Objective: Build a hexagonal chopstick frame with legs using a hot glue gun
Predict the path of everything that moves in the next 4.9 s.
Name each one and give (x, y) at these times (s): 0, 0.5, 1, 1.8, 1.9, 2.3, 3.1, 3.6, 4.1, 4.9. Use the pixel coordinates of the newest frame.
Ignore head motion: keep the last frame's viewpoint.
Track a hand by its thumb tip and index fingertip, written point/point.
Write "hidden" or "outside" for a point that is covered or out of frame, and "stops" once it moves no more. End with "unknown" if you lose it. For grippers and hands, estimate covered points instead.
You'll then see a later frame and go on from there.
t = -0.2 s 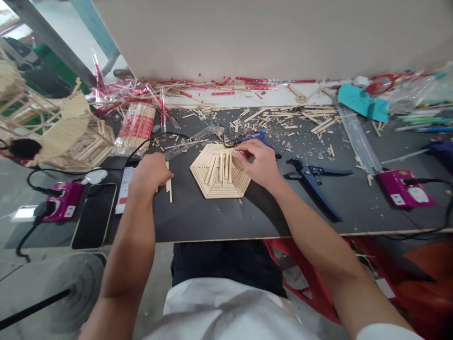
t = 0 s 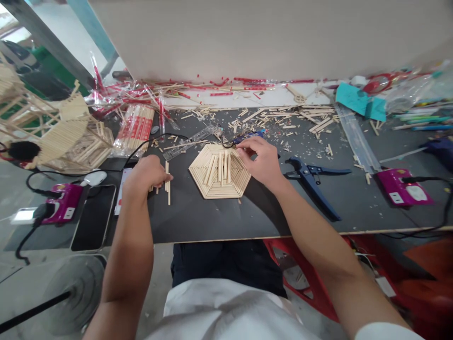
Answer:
short wooden chopstick piece: (168, 182) (179, 177) (197, 161) (196, 158) (196, 158) (201, 156) hidden hidden hidden hidden
short wooden chopstick piece: (225, 168) (225, 168) (225, 168) (246, 159) (246, 163) (238, 165) (217, 170) (219, 164) (224, 160) (228, 166)
left hand: (171, 178)/(163, 182) (182, 175)/(173, 180) (201, 162)/(196, 167) (202, 154)/(199, 162) (202, 153)/(199, 161) (206, 153)/(202, 160) (229, 165)/(221, 168) (225, 166)/(220, 170) (224, 170)/(222, 178) (221, 174)/(222, 182)
right hand: (240, 149)/(236, 150) (258, 140)/(253, 140) (221, 187)/(217, 156) (238, 180)/(235, 146) (239, 183)/(235, 150) (230, 174)/(230, 153) (216, 191)/(214, 154) (220, 187)/(220, 142) (228, 166)/(225, 153) (230, 166)/(236, 164)

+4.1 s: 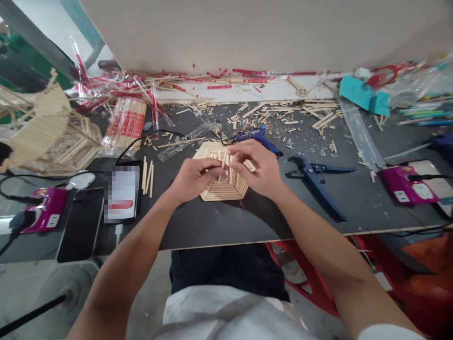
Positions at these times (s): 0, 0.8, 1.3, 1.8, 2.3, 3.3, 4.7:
blue hot glue gun: (260, 137) (260, 137) (260, 137) (260, 137) (260, 137) (256, 133) (247, 137)
short wooden chopstick piece: (225, 161) (229, 166) (227, 157) (228, 159) (226, 174) (210, 150) (209, 150)
left hand: (225, 171)/(222, 179) (222, 175)/(222, 183) (225, 168)/(225, 175) (232, 170)/(224, 167) (232, 209)/(236, 145) (223, 178)/(200, 123) (224, 178)/(198, 121)
right hand: (229, 167)/(226, 153) (232, 166)/(238, 164) (238, 153)/(243, 153) (224, 164)/(229, 166) (224, 164)/(230, 172) (255, 149)/(265, 137) (247, 151)/(254, 148)

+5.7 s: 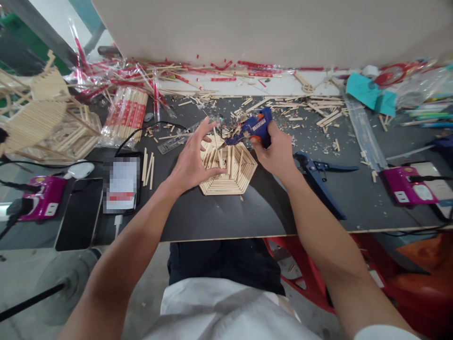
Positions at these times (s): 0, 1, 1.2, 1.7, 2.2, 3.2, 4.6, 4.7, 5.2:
blue hot glue gun: (256, 127) (262, 122) (264, 120) (271, 129) stops
short wooden chopstick piece: (231, 162) (231, 162) (231, 162) (231, 162) (231, 162) (227, 148) (223, 150) stops
short wooden chopstick piece: (217, 148) (221, 152) (221, 152) (209, 141) (212, 141) (220, 149) stops
left hand: (226, 180)/(208, 118) (229, 183)/(214, 120) (230, 184)/(215, 120) (220, 173)/(195, 110) (223, 174)/(199, 111) (231, 180)/(216, 120) stops
right hand: (250, 140)/(257, 137) (254, 136)/(258, 128) (255, 134)/(259, 126) (265, 138)/(277, 126) (243, 164)/(240, 168) (220, 157)/(229, 158) (222, 161)/(230, 156) stops

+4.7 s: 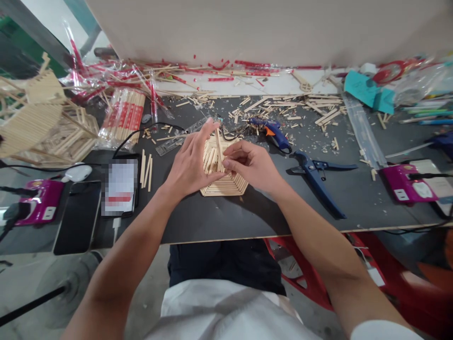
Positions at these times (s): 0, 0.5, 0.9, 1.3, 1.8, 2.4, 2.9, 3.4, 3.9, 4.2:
short wooden chopstick piece: (220, 151) (220, 151) (219, 152) (226, 157) (227, 159) (230, 160) (228, 160) (225, 156) (225, 156) (228, 159)
short wooden chopstick piece: (218, 151) (218, 151) (217, 152) (225, 157) (226, 159) (228, 160) (226, 160) (224, 156) (224, 156) (227, 159)
left hand: (229, 184)/(213, 119) (231, 183)/(215, 122) (230, 182)/(212, 118) (234, 182)/(224, 127) (235, 188)/(225, 129) (236, 191)/(222, 127) (236, 190)/(222, 129) (235, 190)/(215, 122) (234, 191)/(214, 124) (236, 191)/(223, 128)
right hand: (220, 163)/(227, 157) (219, 164)/(227, 159) (222, 164)/(217, 146) (226, 151)/(224, 150) (226, 153)/(223, 156) (229, 152)/(227, 159) (228, 151)/(226, 162) (221, 164)/(219, 169) (221, 166)/(221, 170) (227, 156)/(220, 161)

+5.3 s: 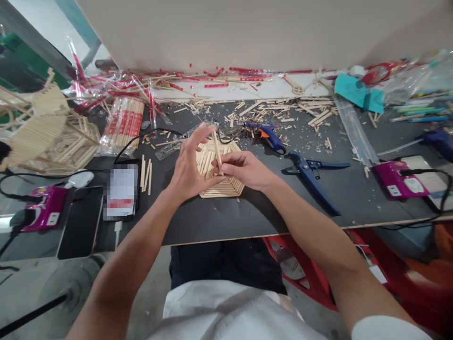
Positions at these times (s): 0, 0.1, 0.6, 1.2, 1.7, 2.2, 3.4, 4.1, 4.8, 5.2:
blue hot glue gun: (266, 133) (266, 133) (266, 133) (266, 133) (266, 133) (266, 133) (263, 130) (274, 117) (252, 124) (235, 136)
short wooden chopstick piece: (218, 152) (218, 153) (187, 143) (216, 160) (223, 147) (210, 150) (192, 142) (197, 153) (201, 152) (203, 153)
short wooden chopstick piece: (217, 152) (216, 153) (184, 141) (215, 162) (223, 146) (209, 151) (191, 143) (195, 153) (199, 152) (202, 153)
left hand: (230, 186)/(208, 129) (229, 188)/(205, 129) (195, 183)/(179, 106) (217, 179)/(211, 133) (218, 164)/(209, 142) (208, 149)/(207, 148) (191, 132)/(193, 138) (201, 142)/(196, 141) (192, 131)/(207, 147) (191, 132)/(210, 145)
right hand: (219, 166)/(215, 168) (217, 169)/(216, 171) (222, 158)/(214, 160) (218, 165)/(216, 155) (225, 152)/(228, 148) (213, 166)/(221, 161) (259, 139)/(270, 133) (267, 132)/(274, 128) (247, 139)/(253, 136) (238, 150)/(242, 145)

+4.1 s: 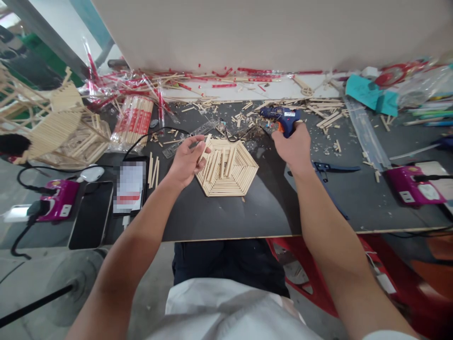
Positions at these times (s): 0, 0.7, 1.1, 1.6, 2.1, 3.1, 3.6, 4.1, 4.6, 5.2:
blue hot glue gun: (282, 117) (260, 124) (242, 136) (238, 141) (238, 141) (240, 140) (241, 139) (242, 137) (243, 135) (247, 133)
short wooden chopstick piece: (204, 152) (208, 151) (210, 152) (212, 153) (213, 155) stops
short wooden chopstick piece: (202, 151) (207, 151) (209, 152) (211, 153) (212, 155) stops
left hand: (209, 141)/(203, 140) (200, 130)/(214, 146) (199, 131)/(217, 144) (200, 135)/(219, 144) (200, 137)/(219, 144) (207, 147)/(218, 151) (208, 148)/(220, 151) (208, 146)/(221, 150) stops
right hand: (274, 133)/(282, 128) (254, 139)/(260, 136) (245, 150)/(249, 145) (245, 153)/(244, 146) (245, 153)/(246, 148) (248, 153)/(245, 145) (249, 151)/(246, 145) (250, 150)/(246, 142) (252, 149)/(248, 139) (254, 147)/(250, 136)

